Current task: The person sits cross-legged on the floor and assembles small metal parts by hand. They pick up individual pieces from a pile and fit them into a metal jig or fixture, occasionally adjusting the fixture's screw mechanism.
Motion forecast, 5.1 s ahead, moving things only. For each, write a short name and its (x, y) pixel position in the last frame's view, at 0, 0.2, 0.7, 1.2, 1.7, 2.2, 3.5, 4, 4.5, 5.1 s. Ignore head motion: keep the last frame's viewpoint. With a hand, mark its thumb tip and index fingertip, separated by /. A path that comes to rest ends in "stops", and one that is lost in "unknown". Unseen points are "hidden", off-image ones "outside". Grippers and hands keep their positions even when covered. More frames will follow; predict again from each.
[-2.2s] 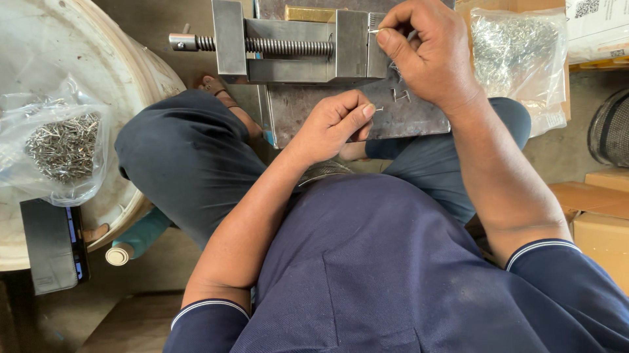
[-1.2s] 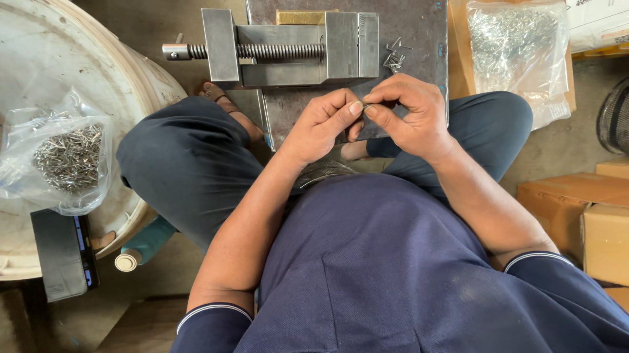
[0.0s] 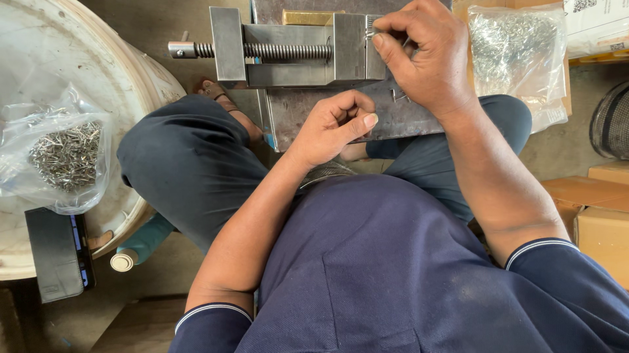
small bent metal pin: (401, 97) (401, 97) (401, 97) (401, 97) (406, 89) (384, 118) (372, 40) hidden hidden hidden
small bent metal pin: (406, 93) (406, 93) (406, 93) (406, 93) (406, 93) (406, 93) (406, 93) (406, 93) (413, 93) (395, 109)
left hand: (372, 120)/(368, 122) (373, 118)/(370, 118) (366, 115)/(365, 108) (368, 117)/(366, 111) (373, 119)/(369, 113) (375, 116)/(373, 123) (376, 125)/(373, 121) (376, 120)/(375, 112) (374, 117)/(371, 110) (382, 126)/(380, 118)
right hand: (381, 38)/(382, 31) (396, 43)/(398, 35) (412, 98)/(413, 93) (407, 98)/(405, 93) (407, 99)/(407, 98) (391, 114)/(386, 114) (381, 41)/(380, 38) (423, 81)/(422, 72) (408, 93)/(409, 86) (386, 106)/(392, 102)

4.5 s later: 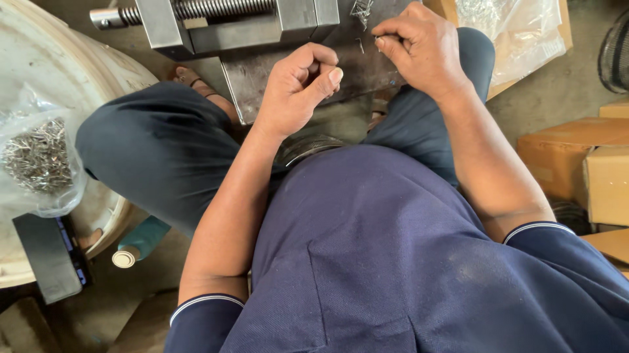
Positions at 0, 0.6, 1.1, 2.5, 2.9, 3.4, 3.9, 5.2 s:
small bent metal pin: (376, 40) (346, 62) (343, 55) hidden hidden hidden hidden hidden
small bent metal pin: (361, 45) (361, 45) (361, 45) (361, 45) (361, 46) (340, 70) (331, 25) hidden
left hand: (339, 76)/(336, 68) (349, 85)/(348, 77) (343, 83)/(343, 75) (333, 79)/(334, 72) (335, 80)/(335, 72) (346, 85)/(344, 84) (339, 84)/(342, 72) (340, 84)/(340, 72)
right hand: (383, 43)/(382, 35) (351, 61)/(356, 56) (355, 54)/(359, 50) (365, 49)/(367, 38) (362, 44)/(367, 41) (348, 70)/(350, 67) (353, 18)/(357, 14) outside

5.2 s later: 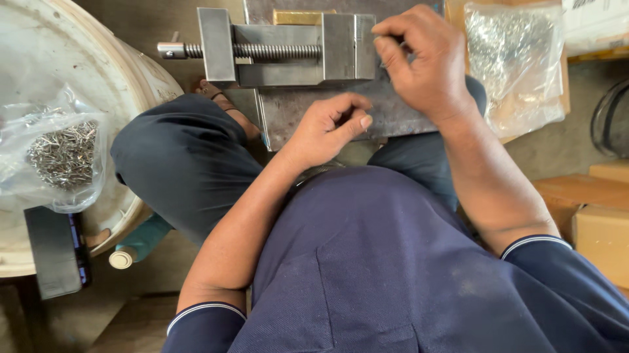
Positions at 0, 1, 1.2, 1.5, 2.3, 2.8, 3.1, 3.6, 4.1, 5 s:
small bent metal pin: hidden hidden hidden hidden (396, 92) (381, 109) (381, 109) (380, 107) (390, 47) (377, 102)
left hand: (368, 121)/(369, 110) (363, 114)/(362, 107) (361, 114)/(362, 107) (365, 114)/(365, 107) (378, 121)/(378, 99) (378, 115)/(380, 106) (376, 111)/(370, 118) (374, 110)/(367, 120) (366, 107)/(364, 120) (367, 108)/(365, 121)
right hand: (387, 40)/(386, 38) (401, 86)/(406, 82) (422, 84)/(421, 75) (412, 95)/(415, 90) (399, 93)/(400, 92) (394, 105)/(391, 109) (393, 107)/(389, 106) (386, 105)/(391, 102) (396, 52)/(407, 55) (377, 100)/(388, 100)

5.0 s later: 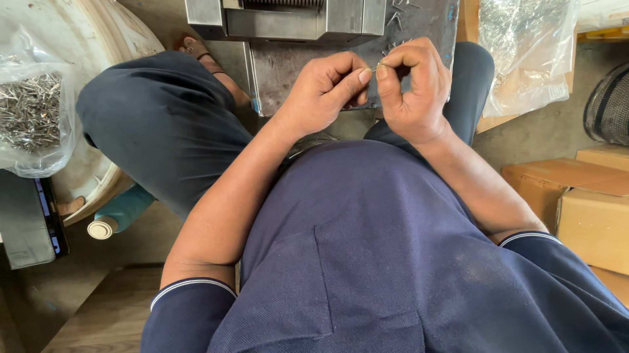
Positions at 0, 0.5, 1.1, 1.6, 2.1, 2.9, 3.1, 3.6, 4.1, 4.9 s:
small bent metal pin: (379, 66) (379, 74) outside outside outside hidden hidden hidden hidden hidden
small bent metal pin: (371, 71) (373, 73) (375, 75) (375, 77) (374, 73) outside outside outside outside hidden
right hand: (380, 63)/(391, 63) (390, 71)/(391, 66) outside outside (401, 28)/(403, 21) outside outside outside (401, 4)/outside (412, 71)/(415, 68)

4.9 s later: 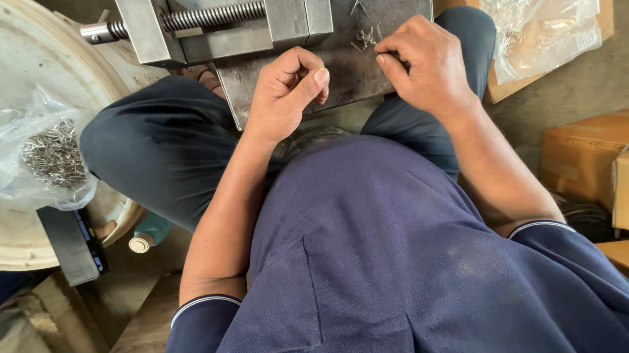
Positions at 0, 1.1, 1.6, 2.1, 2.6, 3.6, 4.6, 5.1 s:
small bent metal pin: hidden (332, 63) outside outside outside hidden hidden hidden
small bent metal pin: hidden hidden hidden hidden hidden (367, 46) (324, 28) hidden
left hand: (323, 74)/(320, 81) (325, 77)/(332, 89) (331, 86)/(330, 91) (334, 87)/(333, 92) (333, 85)/(332, 87) (329, 80)/(328, 79) (327, 83)/(330, 89) (331, 83)/(330, 87)
right hand: (384, 58)/(385, 54) (341, 58)/(348, 53) outside outside (336, 4)/outside (367, 50)/(373, 48) (337, 23)/(345, 23) (336, 12)/(334, 7)

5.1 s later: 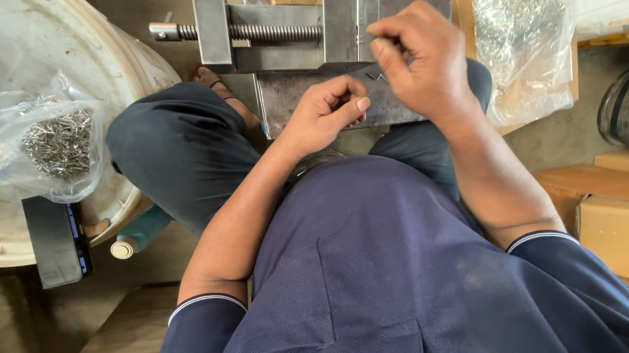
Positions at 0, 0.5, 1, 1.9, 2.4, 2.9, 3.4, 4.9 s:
small bent metal pin: hidden hidden (376, 88) (375, 95) (369, 39) (366, 34) hidden hidden
left hand: (366, 101)/(363, 105) (365, 102)/(354, 107) (380, 108)/(376, 100) (371, 105)/(367, 107) (371, 104)/(368, 102) (373, 106)/(369, 105) (370, 105)/(362, 110) (365, 97)/(363, 107)
right hand: (382, 41)/(382, 36) (387, 73)/(391, 70) (382, 81)/(380, 78) (381, 97)/(384, 92) (383, 37)/(387, 36) (376, 32)/(380, 31) (395, 55)/(398, 48) (381, 91)/(377, 94)

